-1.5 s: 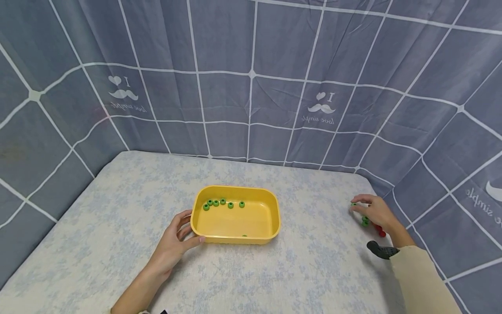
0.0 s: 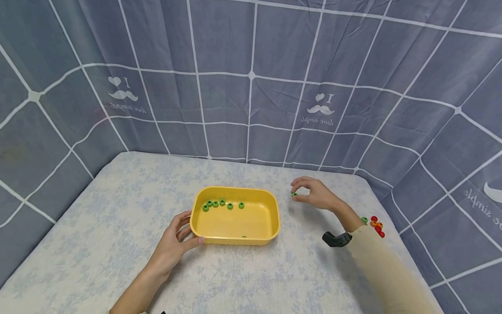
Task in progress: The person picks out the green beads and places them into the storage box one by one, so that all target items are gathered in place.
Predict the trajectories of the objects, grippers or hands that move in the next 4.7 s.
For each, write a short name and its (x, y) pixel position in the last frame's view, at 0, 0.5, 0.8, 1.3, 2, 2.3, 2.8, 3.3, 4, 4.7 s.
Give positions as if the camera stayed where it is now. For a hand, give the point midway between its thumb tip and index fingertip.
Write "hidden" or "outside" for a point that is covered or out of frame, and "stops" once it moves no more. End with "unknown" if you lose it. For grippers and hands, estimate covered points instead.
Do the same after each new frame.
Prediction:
green bead: (294, 194) (275, 193) (265, 194) (252, 206) stops
right hand: (290, 197) (270, 196) (261, 196) (258, 196) (280, 195) (292, 194) (310, 195) (322, 197) (344, 203) (365, 217)

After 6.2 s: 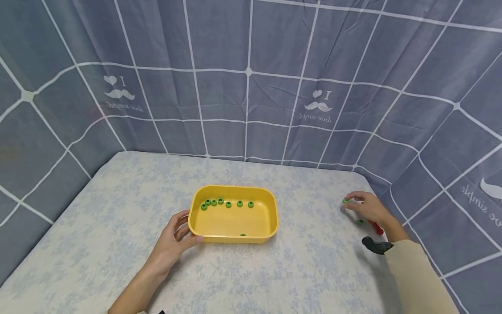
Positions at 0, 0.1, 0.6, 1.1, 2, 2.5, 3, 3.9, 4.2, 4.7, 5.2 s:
green bead: (345, 201) (342, 200) (319, 196) (299, 194) (264, 193) (249, 192) (244, 210) stops
right hand: (342, 203) (338, 202) (316, 199) (296, 197) (260, 196) (245, 195) (249, 196) (273, 195) (283, 196) (309, 195) (337, 196)

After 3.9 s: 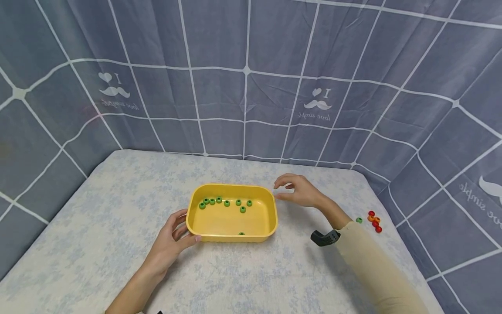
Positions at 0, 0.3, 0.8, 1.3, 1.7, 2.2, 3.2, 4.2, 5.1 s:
green bead: (359, 220) (359, 220) (359, 220) (359, 220) (359, 220) (359, 216) (357, 209) (318, 193) (272, 185)
right hand: (272, 194) (282, 194) (307, 193) (336, 195) (350, 202) (354, 218) (352, 210) (314, 194) (268, 189)

